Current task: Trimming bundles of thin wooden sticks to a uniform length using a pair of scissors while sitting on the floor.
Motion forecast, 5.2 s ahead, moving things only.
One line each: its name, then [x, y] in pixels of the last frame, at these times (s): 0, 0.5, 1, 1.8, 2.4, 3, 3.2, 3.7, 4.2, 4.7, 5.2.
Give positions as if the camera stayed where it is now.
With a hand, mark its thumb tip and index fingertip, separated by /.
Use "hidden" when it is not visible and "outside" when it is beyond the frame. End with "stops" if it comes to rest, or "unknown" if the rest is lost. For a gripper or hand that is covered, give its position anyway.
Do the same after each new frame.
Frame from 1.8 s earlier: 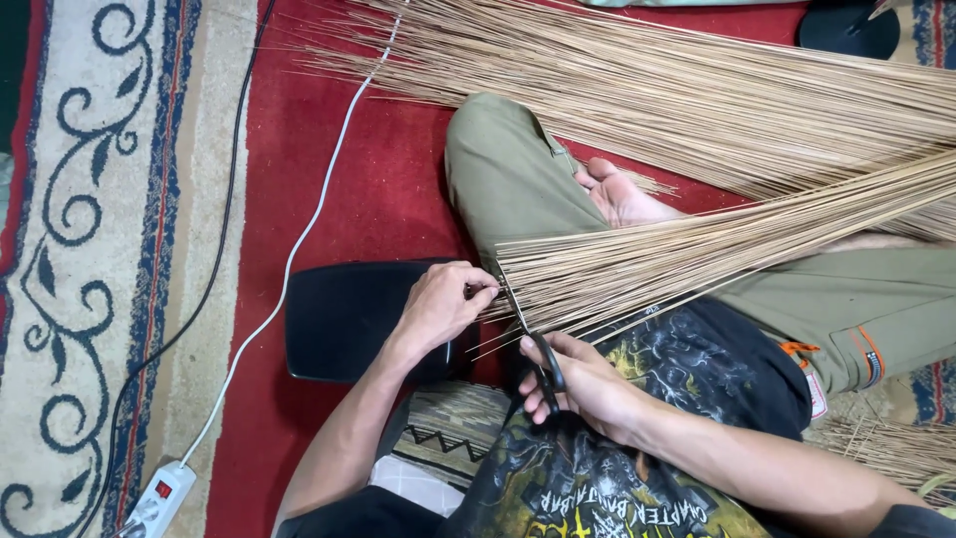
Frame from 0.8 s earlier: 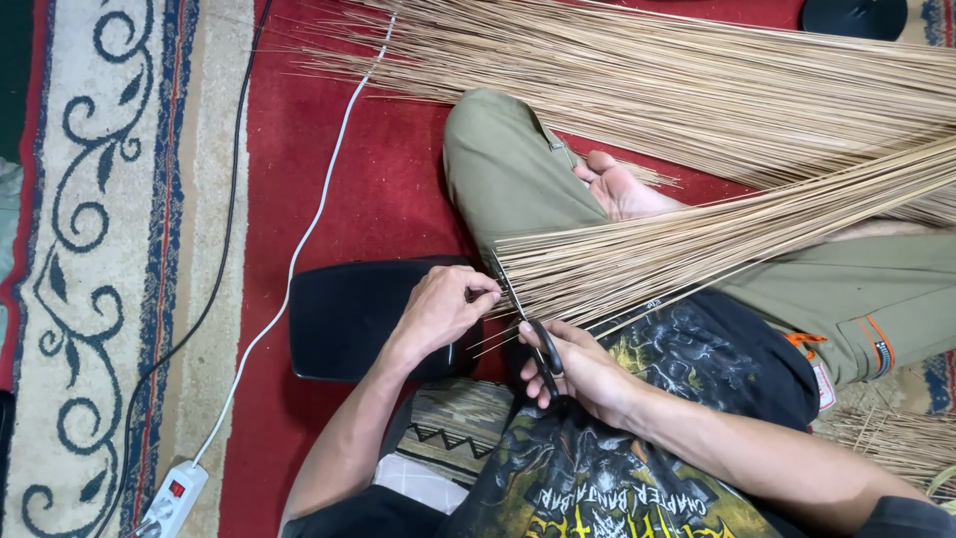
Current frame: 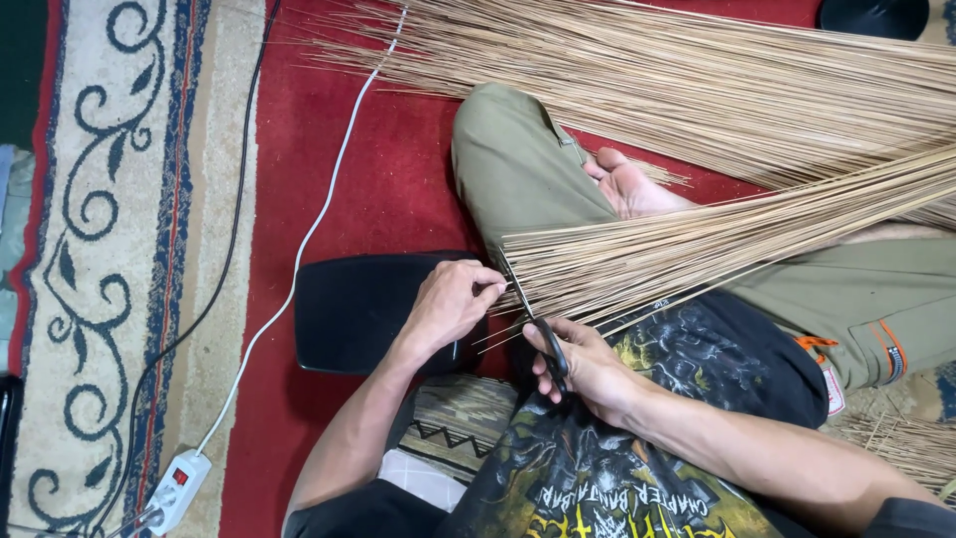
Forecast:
black-handled scissors: [539, 327] [550, 307] [631, 198] [655, 138] [694, 89] [701, 135] [705, 137] [683, 140] [929, 121] [951, 178] outside
bundle of thin wooden sticks: [735, 236] [758, 228] [758, 228] [758, 228] [758, 228] [758, 228] [758, 228] [758, 228] [800, 207] [837, 210] [872, 229]
left hand: [496, 288]/[508, 284] [495, 253]/[503, 251] [589, 187]/[592, 187] [650, 108]/[650, 108] [654, 105]/[660, 105] [667, 153]/[672, 152] [658, 155]/[665, 154] [630, 169]/[635, 168] [794, 184]/[754, 153] [786, 230]/[782, 195] [770, 226]/[787, 199]
right hand: [526, 330]/[526, 338] [541, 314]/[538, 315] [625, 219]/[617, 200] [684, 145]/[614, 131] [673, 107]/[681, 86] [688, 155]/[696, 133] [693, 154]/[699, 138] [678, 162]/[686, 144] [880, 125]/[929, 116] [944, 156]/[935, 182] outside

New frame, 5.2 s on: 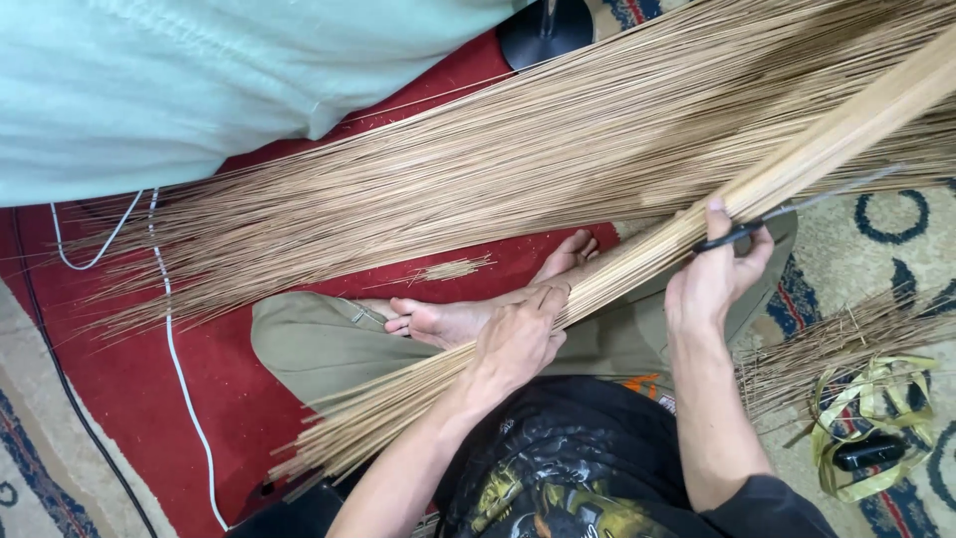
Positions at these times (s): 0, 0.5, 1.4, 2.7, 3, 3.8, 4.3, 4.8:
black-handled scissors: [759, 223] [809, 357] [547, 272] [452, 367] [373, 499] outside outside outside
bundle of thin wooden sticks: [665, 247] [658, 342] [625, 356] [552, 401] [469, 452] [405, 532] stops
left hand: [560, 335]/[562, 298] [591, 336]/[597, 329] [612, 355]/[615, 339] [397, 435]/[372, 391] [348, 470]/[317, 428] [281, 479]/[276, 472] stops
right hand: [719, 203]/[754, 217] [802, 335]/[785, 332] [535, 299]/[538, 269] [444, 394]/[441, 357] [378, 525]/[371, 513] outside outside outside

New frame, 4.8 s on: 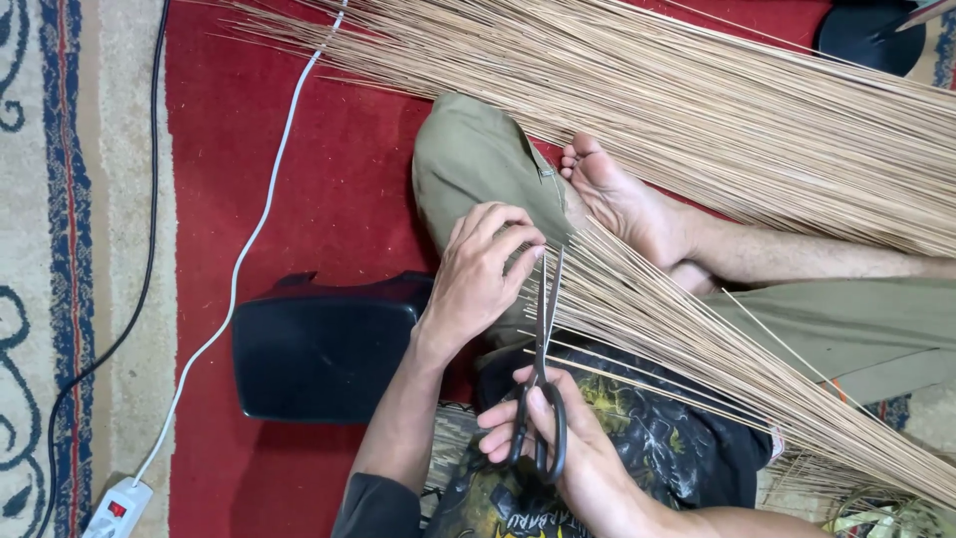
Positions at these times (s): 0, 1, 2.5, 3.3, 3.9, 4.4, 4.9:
black-handled scissors: [539, 369] [543, 330] [551, 313] [555, 306] [555, 321] [554, 358] [557, 338]
bundle of thin wooden sticks: [739, 371] [748, 357] [748, 346] [747, 346] [754, 346] stops
left hand: [540, 251]/[539, 243] [545, 250]/[547, 239] [546, 249]/[559, 238] [555, 251]/[566, 238] stops
right hand: [541, 387]/[518, 376] [537, 341]/[520, 327] [550, 323]/[528, 314] [553, 314]/[530, 306] [552, 327]/[533, 317] [555, 374]/[530, 364] [557, 351]/[531, 339]

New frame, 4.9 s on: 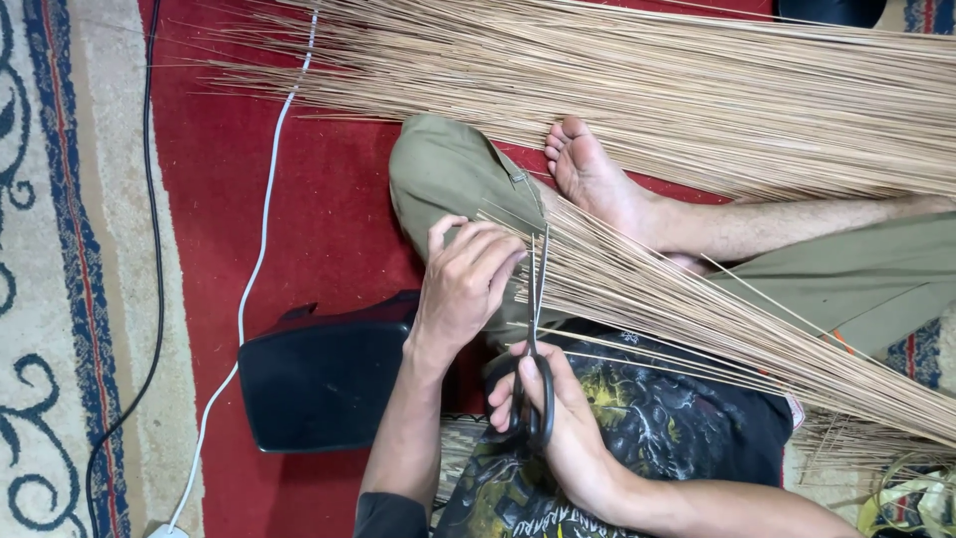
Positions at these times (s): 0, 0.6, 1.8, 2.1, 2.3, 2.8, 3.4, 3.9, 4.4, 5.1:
black-handled scissors: [532, 347] [532, 314] [534, 313] [531, 331] [556, 337] [685, 204] [647, 178] [630, 182] [827, 207] outside
bundle of thin wooden sticks: [739, 333] [732, 329] [733, 321] [772, 326] [772, 326] [772, 326] [772, 326] [772, 326] [800, 352] [881, 399]
left hand: [519, 257]/[525, 245] [526, 255]/[527, 243] [532, 243]/[538, 226] [531, 220]/[525, 209] [526, 212]/[517, 203] [622, 195]/[629, 191] [624, 205]/[629, 206] [624, 179]/[625, 170] [711, 391]/[799, 321] [737, 372]/[785, 335]
right hand: [531, 360]/[508, 350] [531, 324]/[510, 315] [523, 325]/[514, 316] [527, 347]/[511, 335] [554, 368]/[536, 344] [660, 243]/[677, 187] [635, 217]/[643, 172] [640, 214]/[636, 175] [791, 228]/[834, 197] outside

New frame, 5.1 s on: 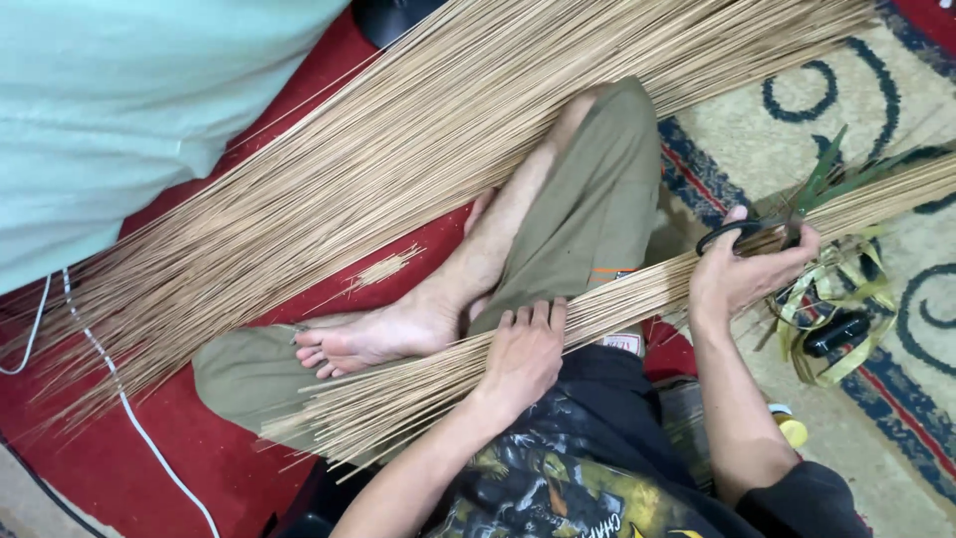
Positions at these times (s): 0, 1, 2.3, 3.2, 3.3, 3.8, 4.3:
black-handled scissors: [784, 223] [790, 190] [578, 98] [438, 222] [440, 219] [426, 225] [432, 238]
bundle of thin wooden sticks: [650, 288] [609, 284] [519, 245] [475, 287] [471, 288] [460, 321] [468, 327]
left hand: [547, 345]/[552, 293] [508, 386]/[500, 342] [502, 284]/[494, 270] [486, 282]/[478, 275] [476, 280]/[456, 266] [437, 364]/[436, 370] [433, 372]/[431, 368]
right hand: [741, 215]/[800, 221] [790, 180]/[766, 180] [556, 120]/[578, 78] [437, 246]/[421, 214] [435, 232]/[422, 208] [432, 244]/[415, 220] [442, 258]/[433, 241]

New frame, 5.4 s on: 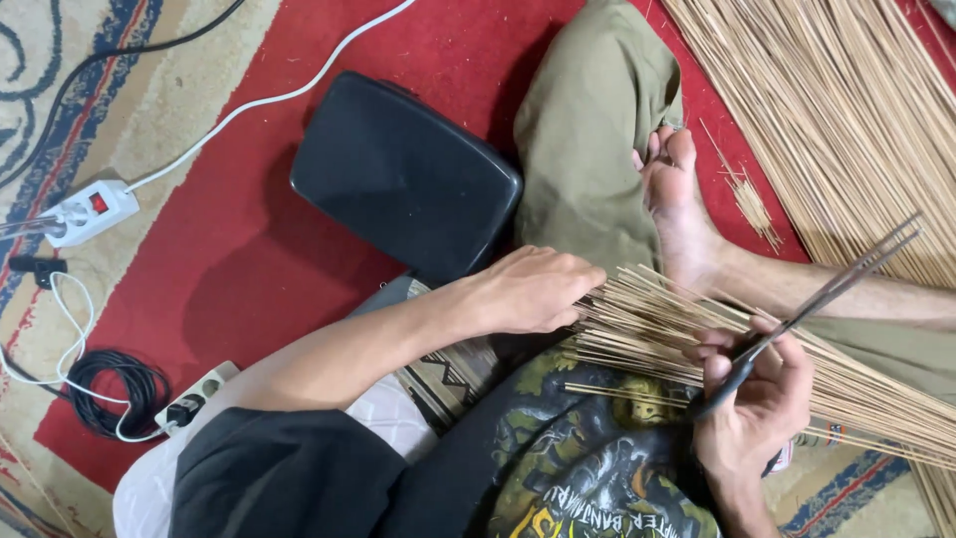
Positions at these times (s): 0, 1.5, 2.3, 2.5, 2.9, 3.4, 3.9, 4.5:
black-handled scissors: [769, 338] [623, 403] [604, 360] [606, 351] [601, 348] [602, 345] [596, 343] [593, 355]
bundle of thin wooden sticks: [792, 377] [813, 400] [817, 389] [833, 395] [838, 410] [846, 418] [841, 416] [837, 425]
left hand: [571, 305]/[579, 286] [605, 269]/[600, 273] [600, 268]/[592, 269] [602, 271]/[595, 271] [601, 271]/[593, 272] [602, 272]/[593, 274] [595, 272]/[587, 276] [584, 265]/[578, 272]
right hand: [715, 355]/[760, 322] [632, 427]/[597, 410] [611, 375]/[579, 363] [614, 368]/[580, 358] [607, 362]/[576, 352] [601, 360]/[574, 350] [595, 360]/[571, 353] [584, 371]/[568, 358]

